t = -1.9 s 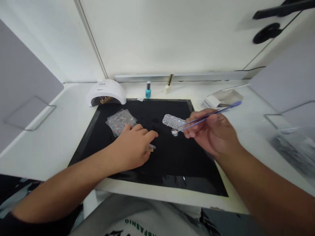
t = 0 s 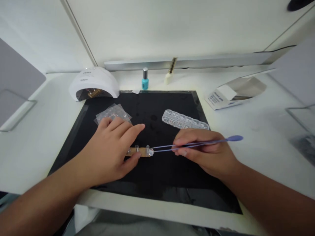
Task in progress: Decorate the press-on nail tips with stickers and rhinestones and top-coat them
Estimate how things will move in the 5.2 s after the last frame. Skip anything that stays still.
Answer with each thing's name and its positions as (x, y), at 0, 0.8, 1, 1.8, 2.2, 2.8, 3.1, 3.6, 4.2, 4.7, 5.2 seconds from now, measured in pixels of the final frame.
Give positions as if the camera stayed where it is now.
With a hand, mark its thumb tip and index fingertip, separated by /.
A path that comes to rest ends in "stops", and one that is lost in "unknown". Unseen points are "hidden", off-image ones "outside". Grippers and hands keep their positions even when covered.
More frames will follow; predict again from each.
purple tweezers: (197, 144) (205, 153) (207, 154) (206, 154) (207, 154) (207, 155) (207, 155) (215, 145) (209, 146) (199, 135) (188, 135)
tan holder strip with nail tips: (135, 152) (149, 152) (149, 152) (148, 150) (149, 150) (149, 149) (149, 150) (146, 150) stops
left hand: (165, 149)/(171, 130) (169, 153)/(168, 154) (169, 155)/(167, 158) (171, 158)/(170, 159) (171, 157)/(173, 157) (172, 158)/(171, 159) (172, 158)/(171, 159) (172, 158)/(170, 160) (166, 144)/(170, 143) stops
right hand: (202, 149)/(202, 147) (198, 154)/(194, 152) (199, 156)/(194, 153) (197, 156)/(194, 155) (198, 155)/(196, 156) (198, 154)/(195, 157) (199, 153)/(197, 155) (205, 146)/(201, 144) (203, 150)/(203, 150) (201, 137)/(205, 143) (195, 135)/(201, 140)

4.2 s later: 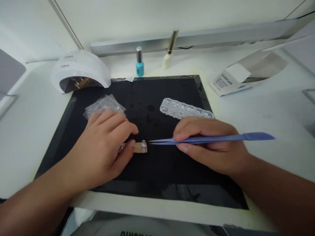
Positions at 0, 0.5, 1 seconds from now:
purple tweezers: (212, 140) (199, 127) (187, 128)
right hand: (204, 143)/(204, 145) (202, 129)/(206, 136) (194, 127)/(201, 133)

